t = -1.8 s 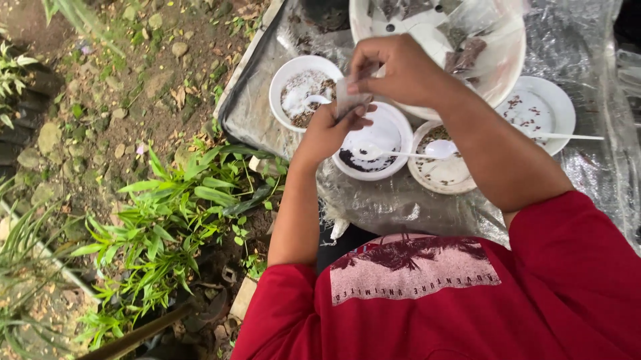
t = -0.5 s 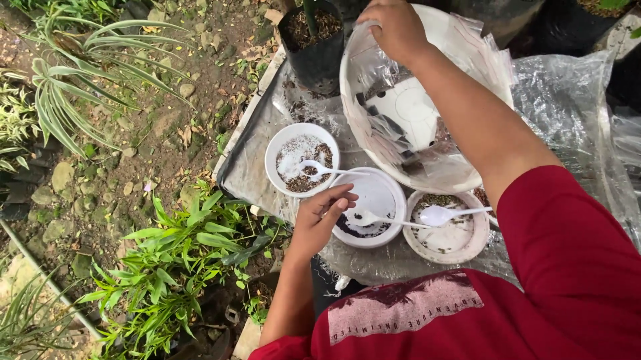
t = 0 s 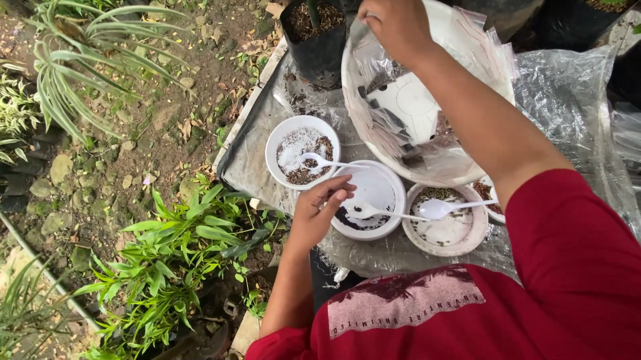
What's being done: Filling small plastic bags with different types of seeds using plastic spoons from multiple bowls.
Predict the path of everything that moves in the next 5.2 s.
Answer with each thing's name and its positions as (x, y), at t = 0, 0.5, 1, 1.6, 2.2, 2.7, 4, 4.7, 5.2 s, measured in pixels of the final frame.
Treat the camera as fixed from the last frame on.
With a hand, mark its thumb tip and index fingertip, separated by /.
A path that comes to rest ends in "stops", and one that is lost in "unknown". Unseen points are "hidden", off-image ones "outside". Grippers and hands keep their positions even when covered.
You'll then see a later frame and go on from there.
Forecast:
small clear plastic bag: hidden (312, 173) (269, 190) (261, 187) (270, 185) (291, 168) (318, 177) hidden hidden
white plastic spoon: (325, 163) (325, 163) (325, 163) (314, 164) (313, 166) (303, 152) (308, 178) stops
left hand: (343, 193)/(349, 176) (293, 185)/(308, 143) (276, 204)/(270, 166) (263, 197)/(262, 166) (289, 195)/(267, 165) (312, 162)/(281, 147) (326, 187)/(336, 179) (308, 181)/(315, 167) (311, 177)/(318, 165)
right hand: (364, 18)/(361, 20) (306, 162)/(308, 156) (303, 169)/(298, 163) (325, 161)/(318, 162) (324, 163)/(318, 163) (329, 148)/(318, 148) (318, 173)/(325, 167) (403, 48)/(399, 53) unknown

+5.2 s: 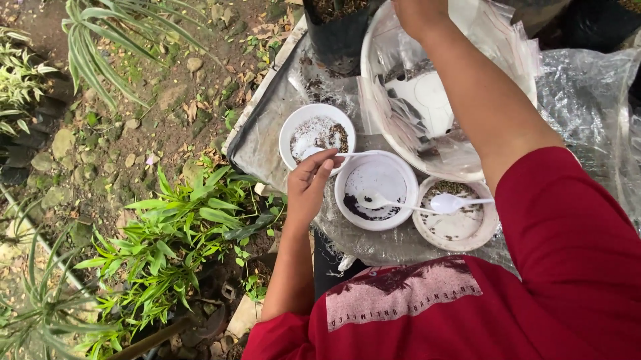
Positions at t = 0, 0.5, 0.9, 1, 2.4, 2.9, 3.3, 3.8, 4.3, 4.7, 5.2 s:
small clear plastic bag: hidden hidden (311, 187) (307, 187) (282, 161) (283, 165) (285, 162) (286, 166) (285, 166) (300, 158) (308, 155)
white plastic spoon: (335, 155) (335, 155) hidden hidden (340, 124) (334, 122) (342, 123) (345, 151) (333, 161) (331, 132) (323, 142)
left hand: (330, 161)/(337, 149) (310, 145)/(310, 122) (298, 182)/(322, 148) (297, 184)/(316, 149) (268, 157)/(279, 136) (269, 163)/(282, 142) (272, 162)/(285, 142) (272, 166)/(285, 148) (289, 170)/(276, 146) (319, 159)/(289, 137) (325, 152)/(292, 133)

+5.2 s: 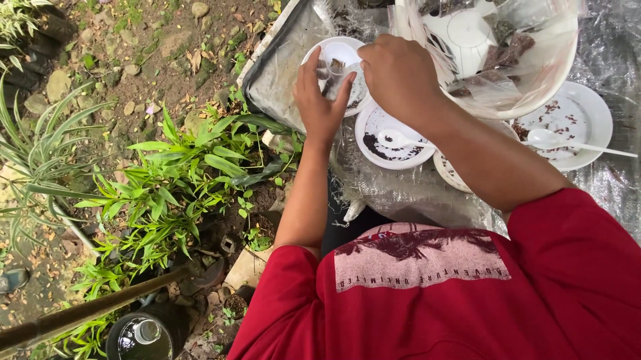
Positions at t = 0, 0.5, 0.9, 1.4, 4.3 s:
small clear plastic bag: (334, 78) (304, 87) (340, 84) (426, 70) hidden
white plastic spoon: (351, 66) (354, 78) (355, 83) (357, 90) (357, 90)
left hand: (353, 76)/(320, 51) (287, 77)/(303, 51) (308, 69)/(357, 65) (425, 83)/(424, 89) (470, 119)/(463, 79)
right hand: (367, 64)/(373, 71) (368, 77)/(373, 94) (352, 75)/(350, 46) (440, 62)/(445, 54) (607, 37)/(603, 18)

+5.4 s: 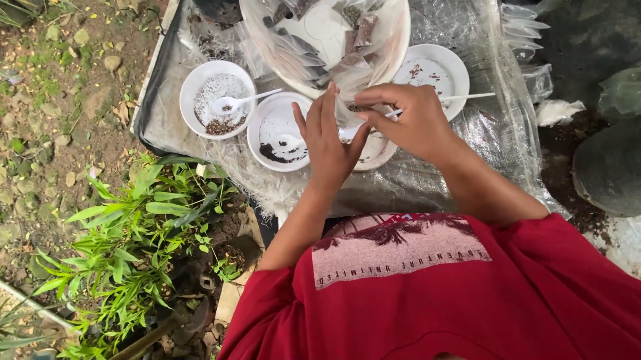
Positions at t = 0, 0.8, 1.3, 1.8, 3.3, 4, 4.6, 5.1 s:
small clear plastic bag: (356, 110) (350, 122) (350, 120) (354, 111) (319, 113) (317, 114) (314, 118) (314, 119)
white plastic spoon: (356, 130) (356, 130) (356, 130) (356, 130) (363, 125) (363, 127) (376, 150) (373, 162)
left hand: (374, 118)/(333, 86) (372, 130)/(338, 94) (354, 110)/(354, 121) (349, 109)/(351, 124) (329, 120)/(308, 87) (323, 121)/(308, 89) (319, 125)/(303, 93) (320, 126)/(304, 95)
right hand: (361, 111)/(355, 97) (363, 116)/(362, 105) (357, 111)/(352, 104) (362, 113)/(363, 96) (382, 125)/(380, 122) (376, 124)/(378, 128) (384, 152)/(374, 149) (381, 165)/(375, 160)

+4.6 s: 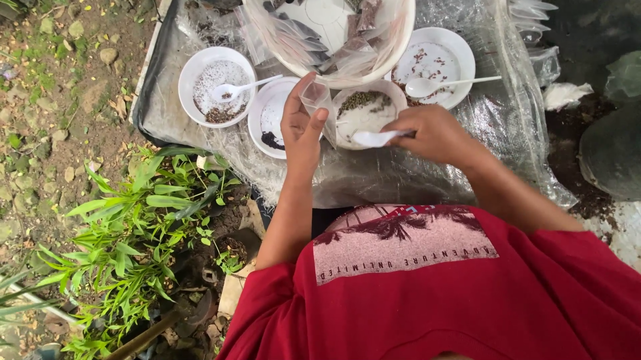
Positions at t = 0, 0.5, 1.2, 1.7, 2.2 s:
small clear plastic bag: (317, 103) (318, 105) (323, 99) (329, 99) (338, 94)
white plastic spoon: (381, 137) (377, 149) (388, 104) (376, 101) (391, 77)
left hand: (323, 110)/(306, 78) (324, 112)/(307, 80) (333, 104)/(317, 73) (340, 105)/(322, 75) (354, 106)/(323, 75)
right hand: (388, 139)/(378, 136) (385, 152)/(379, 147) (402, 97)/(410, 103) (386, 102)/(386, 103) (413, 78)/(400, 69)

